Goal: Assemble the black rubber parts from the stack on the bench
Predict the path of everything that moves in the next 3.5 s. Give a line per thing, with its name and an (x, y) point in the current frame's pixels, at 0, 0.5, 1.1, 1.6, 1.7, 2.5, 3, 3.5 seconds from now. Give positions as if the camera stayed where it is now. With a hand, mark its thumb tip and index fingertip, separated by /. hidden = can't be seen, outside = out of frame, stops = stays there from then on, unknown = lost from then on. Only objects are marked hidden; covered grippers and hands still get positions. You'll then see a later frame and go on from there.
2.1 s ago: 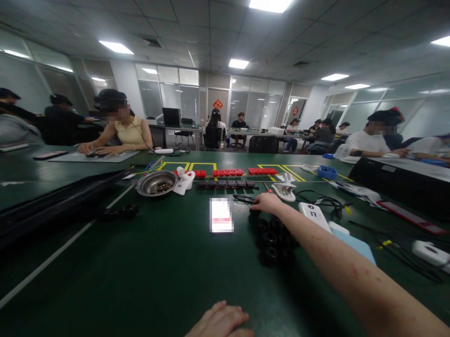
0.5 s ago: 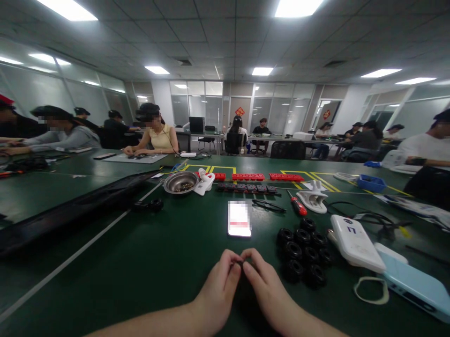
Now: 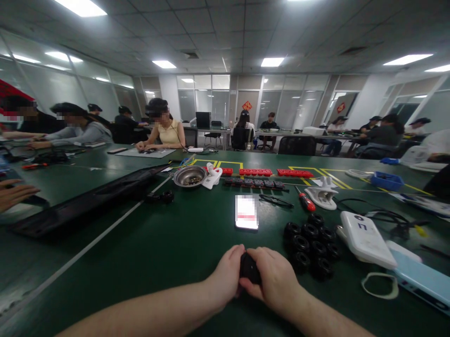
black round rubber part: (249, 268) (252, 255) (251, 255) (252, 257) (249, 261) (248, 261) (250, 269) (252, 267)
left hand: (241, 242)/(246, 258) (247, 250)/(246, 248) (246, 247)/(246, 250) (243, 243)/(245, 249) (241, 239)/(245, 249) (241, 237)/(247, 248) (195, 196)/(190, 186) (182, 195)/(173, 193)
right hand: (241, 278)/(243, 256) (250, 261)/(248, 249) (251, 261)/(249, 253) (251, 264)/(247, 251) (251, 269)/(244, 249) (253, 273)/(243, 247) (249, 278)/(243, 259) (250, 277)/(245, 257)

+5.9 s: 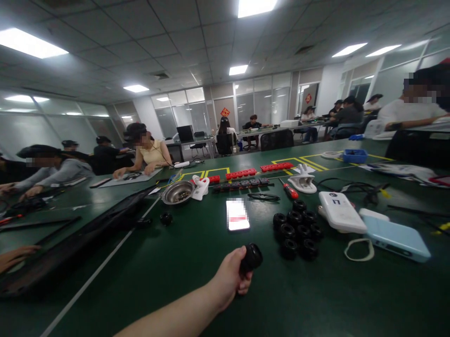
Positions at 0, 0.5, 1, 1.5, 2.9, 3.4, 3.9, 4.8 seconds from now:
black round rubber part: (251, 258) (252, 258) (256, 264) (246, 256) (253, 269) stops
left hand: (244, 243)/(250, 257) (246, 244)/(252, 258) (256, 260)/(257, 259) (255, 262)/(252, 251) (259, 278)/(258, 264) (255, 271)/(254, 261) (257, 275)/(255, 261) (257, 275)/(256, 261)

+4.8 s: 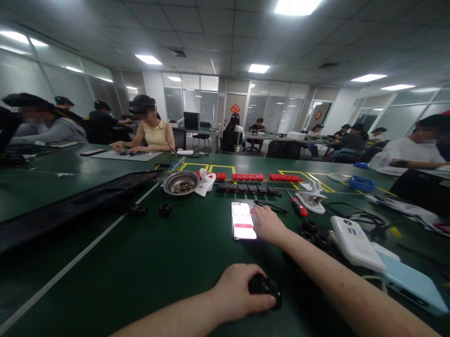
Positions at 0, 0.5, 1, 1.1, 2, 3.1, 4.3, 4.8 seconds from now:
black round rubber part: (266, 290) (254, 259) (258, 268) (258, 279) (253, 280) (252, 281) (252, 287) (252, 280)
left hand: (274, 305)/(268, 284) (257, 258)/(257, 256) (257, 257)/(254, 255) (256, 258)/(257, 261) (259, 283)/(254, 269) (257, 274)/(249, 265) (256, 273)/(252, 274) (261, 280)/(252, 264)
right hand: (258, 228)/(248, 218) (259, 268)/(252, 255) (262, 284)/(257, 254) (269, 292)/(256, 264) (266, 280)/(265, 292) (263, 301)/(259, 272) (264, 309)/(257, 280) (265, 303)/(258, 276)

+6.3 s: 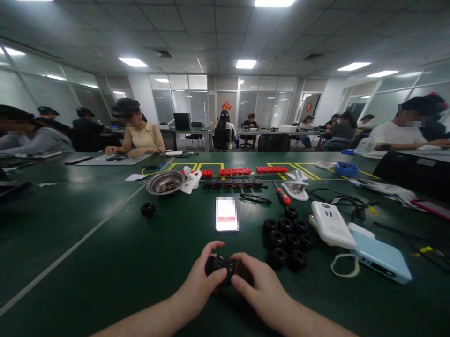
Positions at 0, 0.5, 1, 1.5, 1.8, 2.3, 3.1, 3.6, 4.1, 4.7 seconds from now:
left hand: (225, 267)/(221, 246) (227, 268)/(222, 248) (226, 261)/(226, 251) (230, 267)/(227, 255) (232, 292)/(228, 248) (227, 267)/(223, 246) (222, 255)/(225, 247) (224, 260)/(224, 245) (226, 271)/(226, 247) (226, 261)/(228, 251)
right hand: (231, 278)/(229, 264) (232, 276)/(230, 260) (229, 290)/(229, 258) (232, 288)/(229, 262) (233, 271)/(233, 273) (233, 269)/(231, 266) (232, 282)/(229, 266) (232, 284)/(229, 263) (233, 277)/(230, 265) (233, 289)/(228, 265)

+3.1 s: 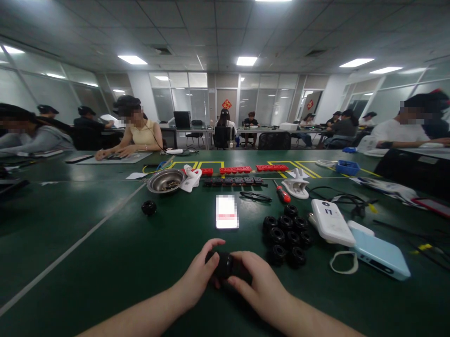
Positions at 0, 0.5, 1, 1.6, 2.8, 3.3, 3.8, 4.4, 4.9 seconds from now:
left hand: (222, 252)/(225, 245) (224, 257)/(225, 242) (226, 268)/(226, 244) (226, 258)/(228, 248) (226, 264)/(225, 245) (228, 274)/(225, 243) (224, 263)/(223, 243) (230, 275)/(227, 245) (227, 272)/(226, 244)

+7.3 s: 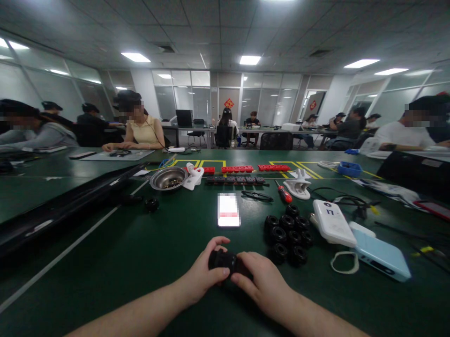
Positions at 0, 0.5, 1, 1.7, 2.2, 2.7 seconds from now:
left hand: (230, 269)/(228, 244) (231, 271)/(229, 244) (230, 269)/(229, 244) (229, 265)/(229, 242) (231, 271)/(228, 240) (228, 259)/(227, 241)
right hand: (234, 276)/(236, 271) (233, 278)/(234, 266) (234, 279)/(235, 260) (233, 281)/(233, 264) (233, 274)/(234, 262) (232, 276)/(234, 260)

